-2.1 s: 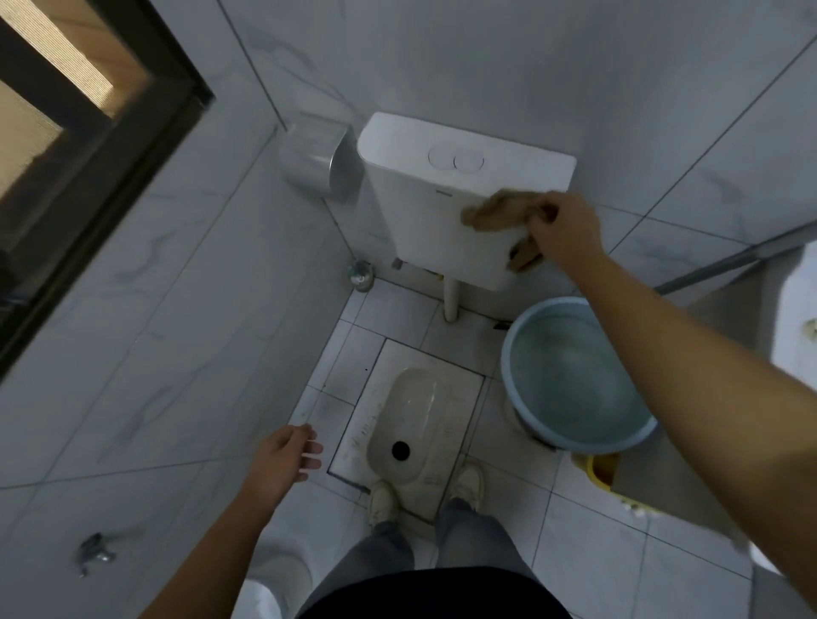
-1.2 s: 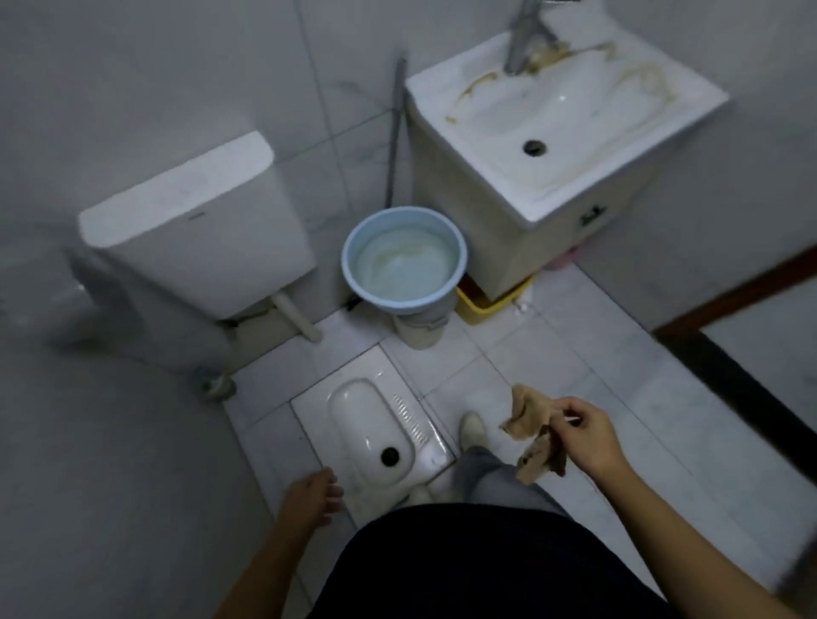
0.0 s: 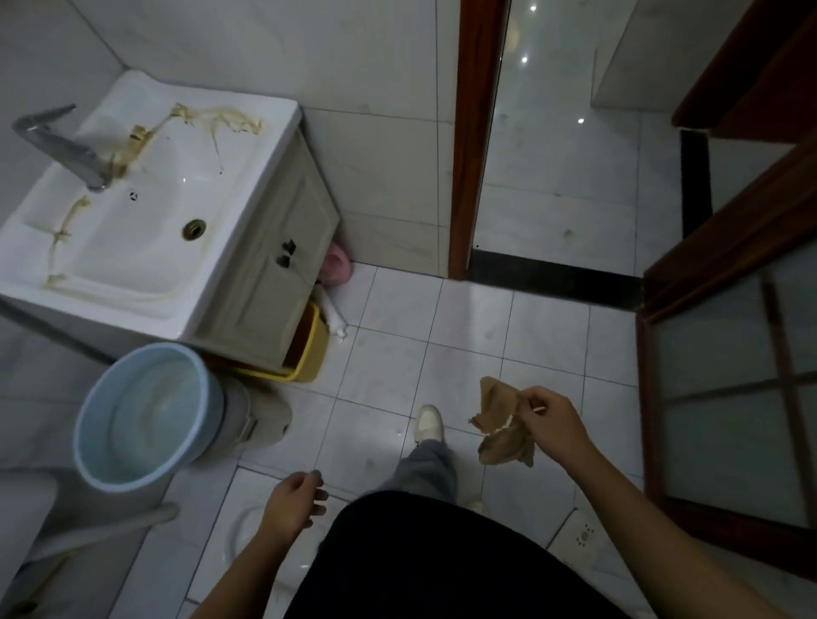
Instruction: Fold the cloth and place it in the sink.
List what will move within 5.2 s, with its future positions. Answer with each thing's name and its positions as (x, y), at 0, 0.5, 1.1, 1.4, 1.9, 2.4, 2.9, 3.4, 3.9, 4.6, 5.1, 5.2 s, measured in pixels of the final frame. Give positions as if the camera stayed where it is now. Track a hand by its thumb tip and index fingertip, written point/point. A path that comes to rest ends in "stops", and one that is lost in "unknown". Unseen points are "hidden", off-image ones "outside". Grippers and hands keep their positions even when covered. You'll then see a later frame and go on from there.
brown cleaning cloth: (503, 422) (529, 329) (382, 204) (337, 198) (231, 157) (144, 164) (133, 156) (157, 182) (159, 188) (162, 191) (156, 195) (144, 196)
left hand: (318, 479)/(323, 494) (355, 282)/(361, 296) (283, 333)/(299, 340) (250, 308)/(266, 311) (174, 230)/(190, 232) (127, 202)/(140, 208) (115, 186)/(114, 190) (135, 209)/(135, 214) (148, 200)/(151, 203) (142, 206)/(148, 207) (119, 214)/(115, 212) (102, 225)/(102, 216)
right hand: (516, 402)/(511, 408) (539, 315)/(539, 323) (386, 191)/(390, 195) (340, 187)/(340, 186) (230, 142)/(228, 146) (136, 156)/(132, 155) (115, 144)/(118, 143) (139, 165)/(135, 162) (142, 166)/(145, 170) (141, 183)/(146, 186) (163, 167)/(158, 171) (154, 158)/(153, 163)

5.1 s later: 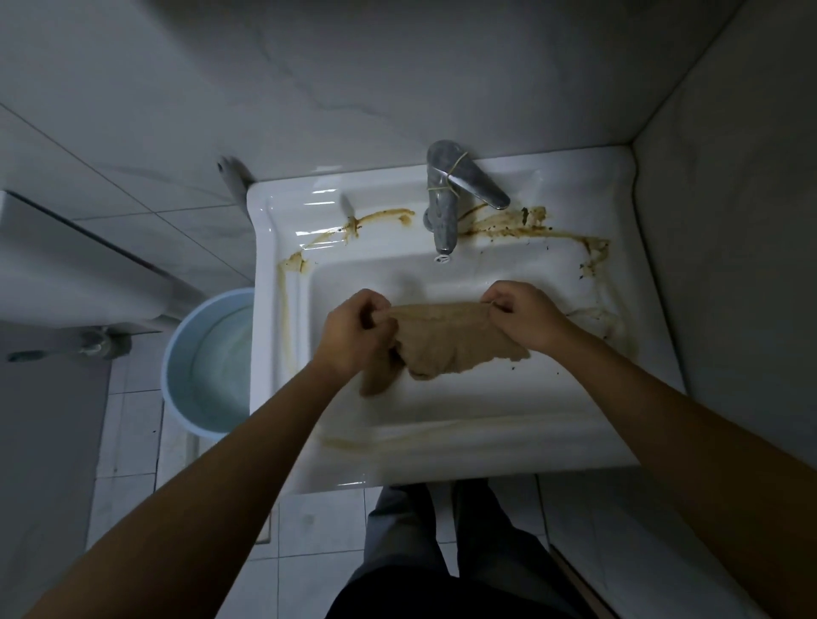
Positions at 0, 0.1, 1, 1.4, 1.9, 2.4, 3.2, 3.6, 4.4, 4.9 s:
brown cleaning cloth: (440, 338) (428, 332) (432, 330) (429, 341) (427, 338) (433, 339) (419, 343) (426, 337) (435, 344) (440, 344)
left hand: (388, 322)/(389, 315) (364, 314)/(374, 311) (354, 338)/(350, 366) (357, 316)/(356, 322) (385, 361)/(381, 354) (389, 377)/(381, 370) (371, 369)/(367, 370) (420, 368)/(410, 360) (400, 372)/(387, 369) (382, 380)/(369, 378)
right hand: (490, 310)/(481, 308) (495, 301)/(487, 304) (527, 337)/(521, 349) (501, 307)/(490, 306) (470, 347)/(495, 343) (499, 347)/(498, 349) (452, 341)/(465, 332) (453, 339)/(456, 331) (444, 348)/(460, 334) (437, 350)/(448, 336)

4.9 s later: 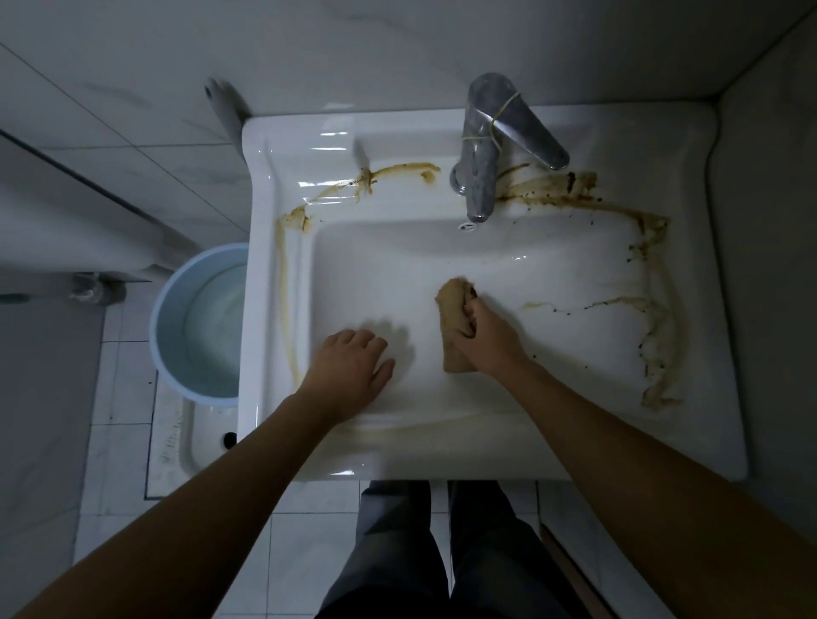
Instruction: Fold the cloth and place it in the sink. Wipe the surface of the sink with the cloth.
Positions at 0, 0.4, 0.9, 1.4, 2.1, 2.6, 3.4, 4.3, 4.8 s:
brown cleaning cloth: (456, 324) (442, 302) (429, 269) (415, 182) (398, 176) (413, 174) (327, 194) (285, 223) (295, 225)
left hand: (390, 361)/(374, 357) (356, 344)/(352, 331) (286, 310)/(273, 289) (285, 320)/(275, 292) (283, 322)/(276, 292) (284, 322)/(277, 292) (285, 350)/(273, 314) (293, 365)/(279, 336) (291, 363)/(277, 339)
right hand: (452, 331)/(465, 316) (451, 304)/(453, 306) (427, 266)/(434, 256) (411, 188)/(432, 163) (396, 207)/(413, 170) (414, 207)/(430, 172) (347, 215)/(337, 182) (307, 258)/(286, 219) (324, 254)/(295, 216)

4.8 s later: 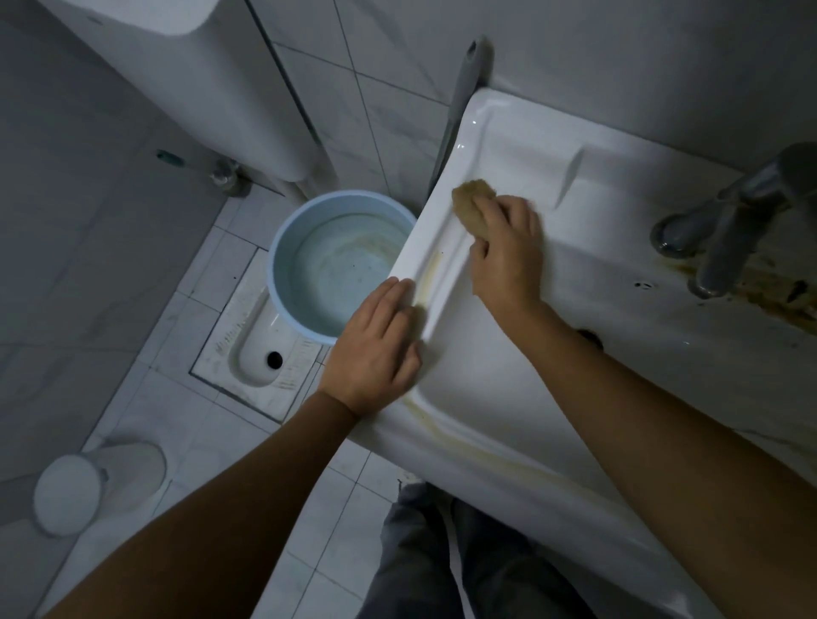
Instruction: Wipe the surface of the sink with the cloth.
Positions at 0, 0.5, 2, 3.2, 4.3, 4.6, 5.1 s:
brown cleaning cloth: (475, 208) (425, 321) (432, 375) (466, 443) (801, 579) outside outside
left hand: (414, 339)/(409, 309) (401, 369)/(400, 334) (376, 448)/(374, 410) (376, 455)/(379, 409) (554, 525)/(550, 479) (552, 521)/(548, 475) (551, 519)/(543, 472)
right hand: (488, 248)/(480, 200) (447, 347)/(422, 307) (444, 399)/(429, 358) (473, 483)/(458, 426) outside/(807, 583) outside outside

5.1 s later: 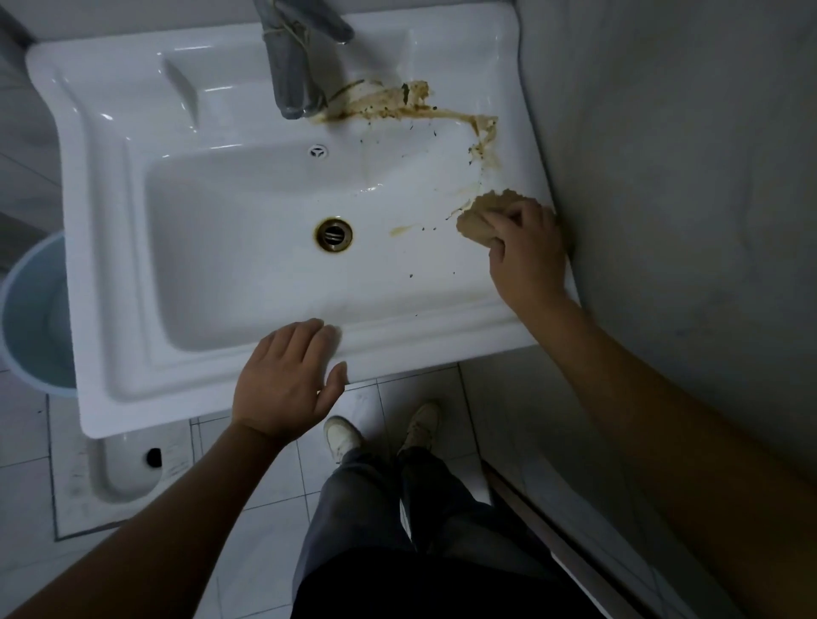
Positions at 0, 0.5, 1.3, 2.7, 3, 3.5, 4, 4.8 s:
brown cleaning cloth: (488, 217) (456, 124) (372, 118) (328, 110) (377, 94) (349, 161) (371, 87) (344, 91)
right hand: (503, 243)/(489, 214) (462, 131)/(456, 111) (404, 144)/(380, 112) (345, 132)/(338, 117) (396, 111)/(388, 97) (367, 175)/(350, 161) (389, 107)/(380, 83) (358, 121)/(355, 92)

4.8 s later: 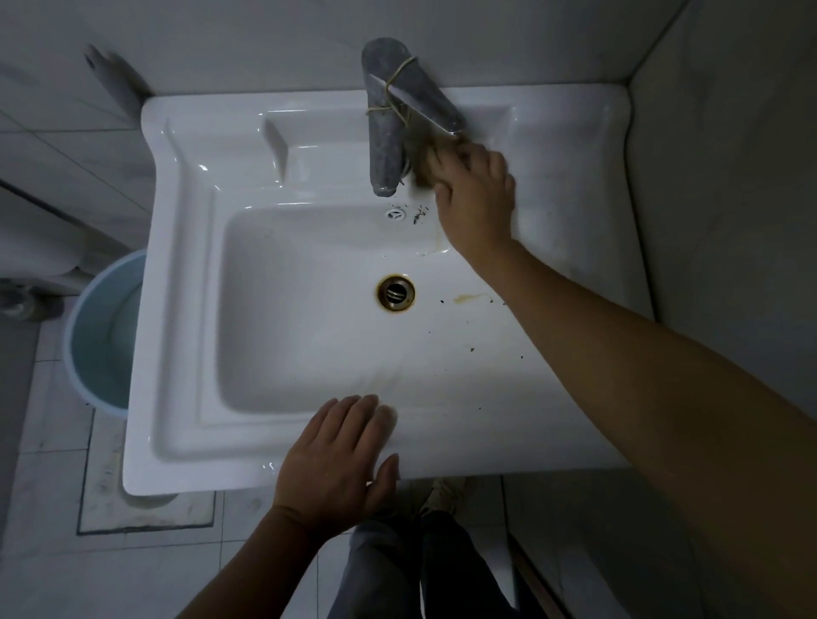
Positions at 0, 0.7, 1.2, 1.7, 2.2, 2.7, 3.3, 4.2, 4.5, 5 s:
brown cleaning cloth: (433, 160) (420, 162) (446, 248) (431, 159) (450, 161) (421, 152) (513, 169) (554, 188) (563, 237) (564, 392)
right hand: (442, 190)/(443, 161) (420, 190)/(422, 170) (469, 257)/(451, 236) (453, 171)/(445, 153) (457, 195)/(460, 161) (414, 185)/(425, 158) (543, 206)/(528, 177) (560, 225)/(559, 192) (578, 288)/(578, 257) (570, 424)/(572, 395)

